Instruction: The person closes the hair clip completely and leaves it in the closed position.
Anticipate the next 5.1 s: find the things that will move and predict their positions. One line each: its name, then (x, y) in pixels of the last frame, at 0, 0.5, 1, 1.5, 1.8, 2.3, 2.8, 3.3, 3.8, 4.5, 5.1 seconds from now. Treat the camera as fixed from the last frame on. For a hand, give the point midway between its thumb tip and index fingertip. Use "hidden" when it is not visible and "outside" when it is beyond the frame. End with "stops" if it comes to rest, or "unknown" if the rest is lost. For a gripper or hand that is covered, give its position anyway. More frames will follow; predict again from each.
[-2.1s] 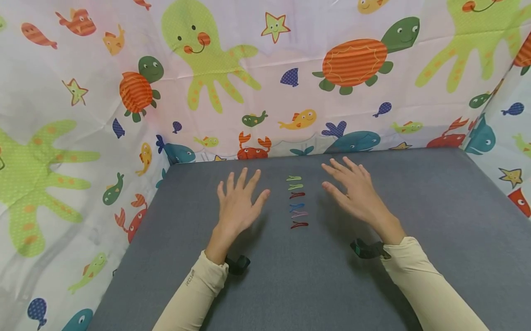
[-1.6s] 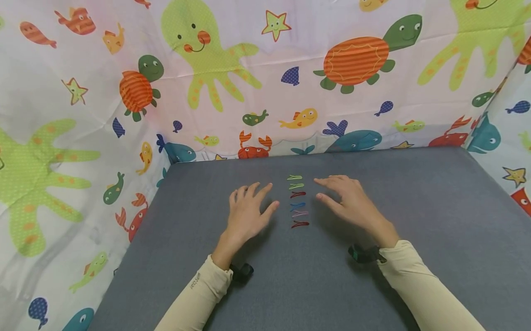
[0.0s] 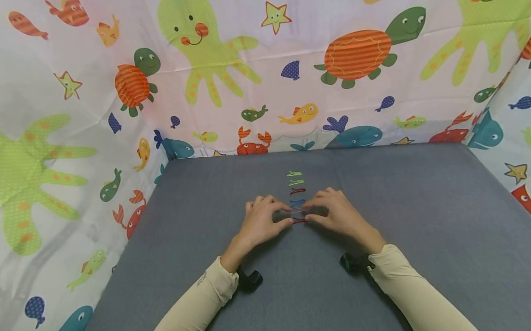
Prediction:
red snap hair clip: (300, 222) (300, 222) (300, 222) (300, 222) (299, 221) (299, 221) (298, 219) (296, 216) (298, 212) stops

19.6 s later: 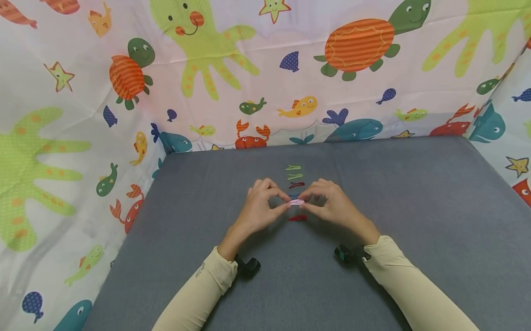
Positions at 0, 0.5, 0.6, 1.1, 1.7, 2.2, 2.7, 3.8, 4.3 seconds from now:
right hand: (301, 203) (303, 207) (303, 207) (303, 207) (303, 208) (303, 208) (305, 204) (306, 193) (304, 193)

